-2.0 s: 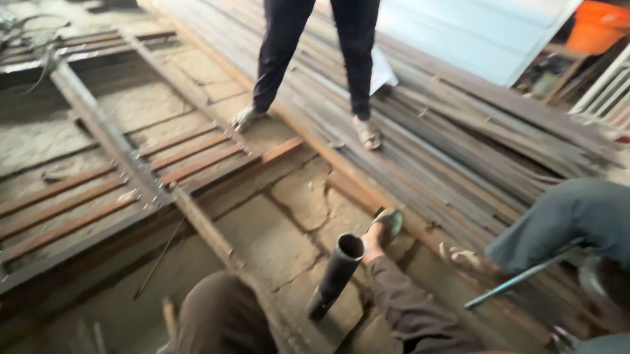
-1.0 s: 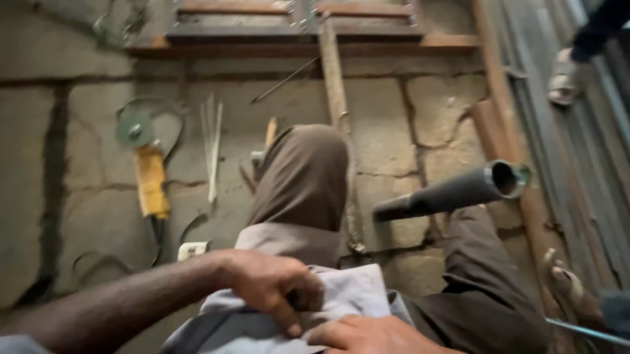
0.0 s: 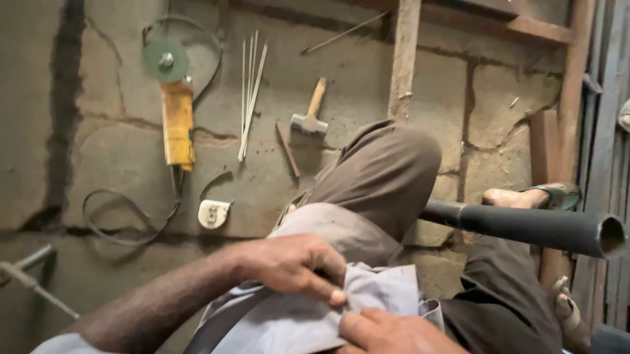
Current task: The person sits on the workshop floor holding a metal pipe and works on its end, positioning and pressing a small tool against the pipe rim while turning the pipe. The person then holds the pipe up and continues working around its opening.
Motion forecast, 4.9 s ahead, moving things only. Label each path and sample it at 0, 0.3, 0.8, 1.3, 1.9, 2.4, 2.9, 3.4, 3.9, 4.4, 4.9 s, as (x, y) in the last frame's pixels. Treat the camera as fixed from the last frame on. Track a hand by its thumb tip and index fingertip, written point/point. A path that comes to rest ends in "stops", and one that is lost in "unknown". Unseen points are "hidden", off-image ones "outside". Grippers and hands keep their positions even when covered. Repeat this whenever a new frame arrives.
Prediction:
left hand: (339, 303)/(334, 298) (320, 309)/(325, 291) (320, 288)/(325, 286) (336, 270)/(342, 279) (322, 278)/(326, 281) (279, 254)/(296, 252) (295, 260)/(300, 262) (342, 273)/(335, 284) (425, 233)/(455, 200) (439, 228)/(462, 210) (440, 229)/(469, 212)
right hand: outside/(352, 350) outside/(340, 340) unknown

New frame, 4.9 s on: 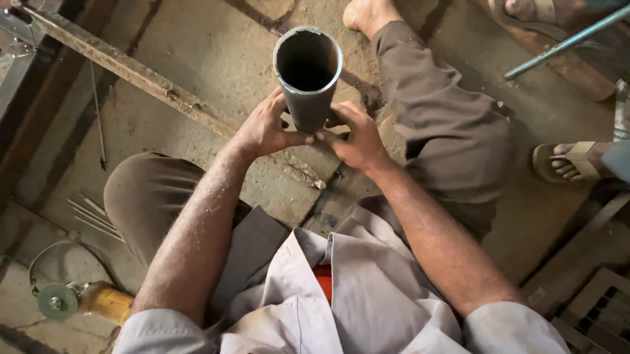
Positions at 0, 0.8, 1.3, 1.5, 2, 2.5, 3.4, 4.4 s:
dark metal pipe: (308, 85) (312, 83) (319, 83) (315, 82) (315, 85) (300, 72) (297, 73) (291, 70)
left hand: (310, 141)/(309, 97) (310, 140)/(305, 98) (312, 140)/(307, 102) (315, 138)/(307, 93) (316, 137)/(310, 79) (314, 124)/(296, 78) (313, 123)/(298, 73) (314, 122)/(304, 83)
right hand: (319, 135)/(322, 104) (322, 135)/(324, 109) (323, 133)/(325, 109) (321, 132)/(324, 110) (317, 135)/(322, 109) (319, 122)/(312, 91) (303, 128)/(310, 95) (303, 130)/(310, 99)

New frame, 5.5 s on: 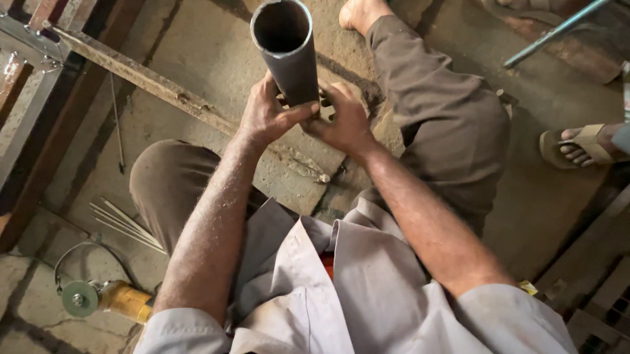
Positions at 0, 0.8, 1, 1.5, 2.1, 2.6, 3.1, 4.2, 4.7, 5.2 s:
small white chalk piece: hidden (319, 115) (318, 115) (328, 121) (318, 114) (317, 114) hidden hidden (312, 128) (306, 123)
right hand: (307, 122)/(316, 85) (321, 118)/(320, 115) (323, 117)/(319, 115) (330, 122)/(327, 117) (323, 117)/(323, 114) (320, 115)/(317, 116) (321, 116)/(316, 115) (321, 112)/(312, 113) (312, 130)/(312, 126) (310, 125)/(306, 127)

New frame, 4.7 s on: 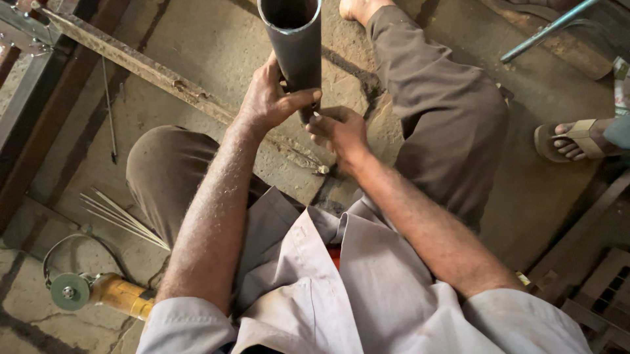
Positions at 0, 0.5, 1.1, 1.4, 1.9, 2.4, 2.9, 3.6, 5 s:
right hand: (317, 116)/(317, 113) (315, 112)/(310, 113) (317, 108)/(311, 110) (316, 108)/(308, 109) (316, 107)/(308, 110) (316, 107)/(308, 108) (318, 107)/(311, 109) (325, 102)/(318, 103) (320, 111)/(315, 111)

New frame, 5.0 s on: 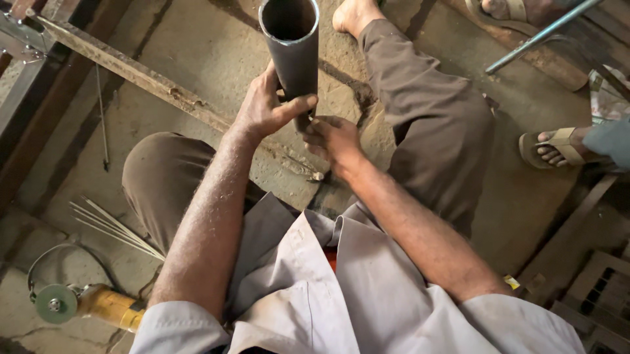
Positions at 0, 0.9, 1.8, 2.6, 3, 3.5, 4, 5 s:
left hand: (312, 100)/(298, 59) (309, 100)/(300, 59) (309, 100)/(300, 60) (308, 99)/(298, 60) (310, 98)/(303, 57) (316, 85)/(307, 51) (315, 85)/(304, 52) (311, 96)/(309, 47)
right hand: (316, 118)/(310, 118) (315, 112)/(309, 114) (314, 107)/(307, 111) (319, 109)/(312, 107) (323, 110)/(316, 111) (323, 105)/(320, 100) (324, 106)/(322, 101) (297, 107)/(311, 85)

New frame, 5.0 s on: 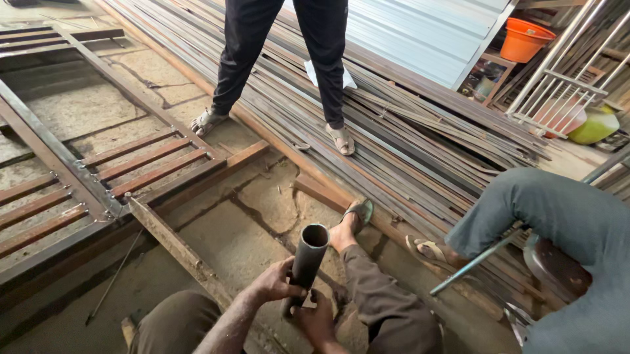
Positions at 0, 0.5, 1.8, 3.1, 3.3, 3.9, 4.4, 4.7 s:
dark metal pipe: (306, 266) (306, 263) (294, 259) (302, 264) (304, 264) (302, 262) (307, 267) (318, 277)
left hand: (308, 294)/(310, 260) (306, 293)/(310, 264) (301, 287)/(304, 258) (315, 282)/(294, 268) (316, 285)/(294, 266) (314, 291)/(304, 264) (305, 301)/(290, 276) (303, 306)/(291, 279)
right hand: (290, 302)/(303, 286) (286, 297)/(296, 285) (283, 282)/(295, 267) (300, 287)/(298, 268) (297, 291)/(298, 269) (291, 283)/(297, 264) (294, 297)/(301, 277) (303, 305)/(306, 287)

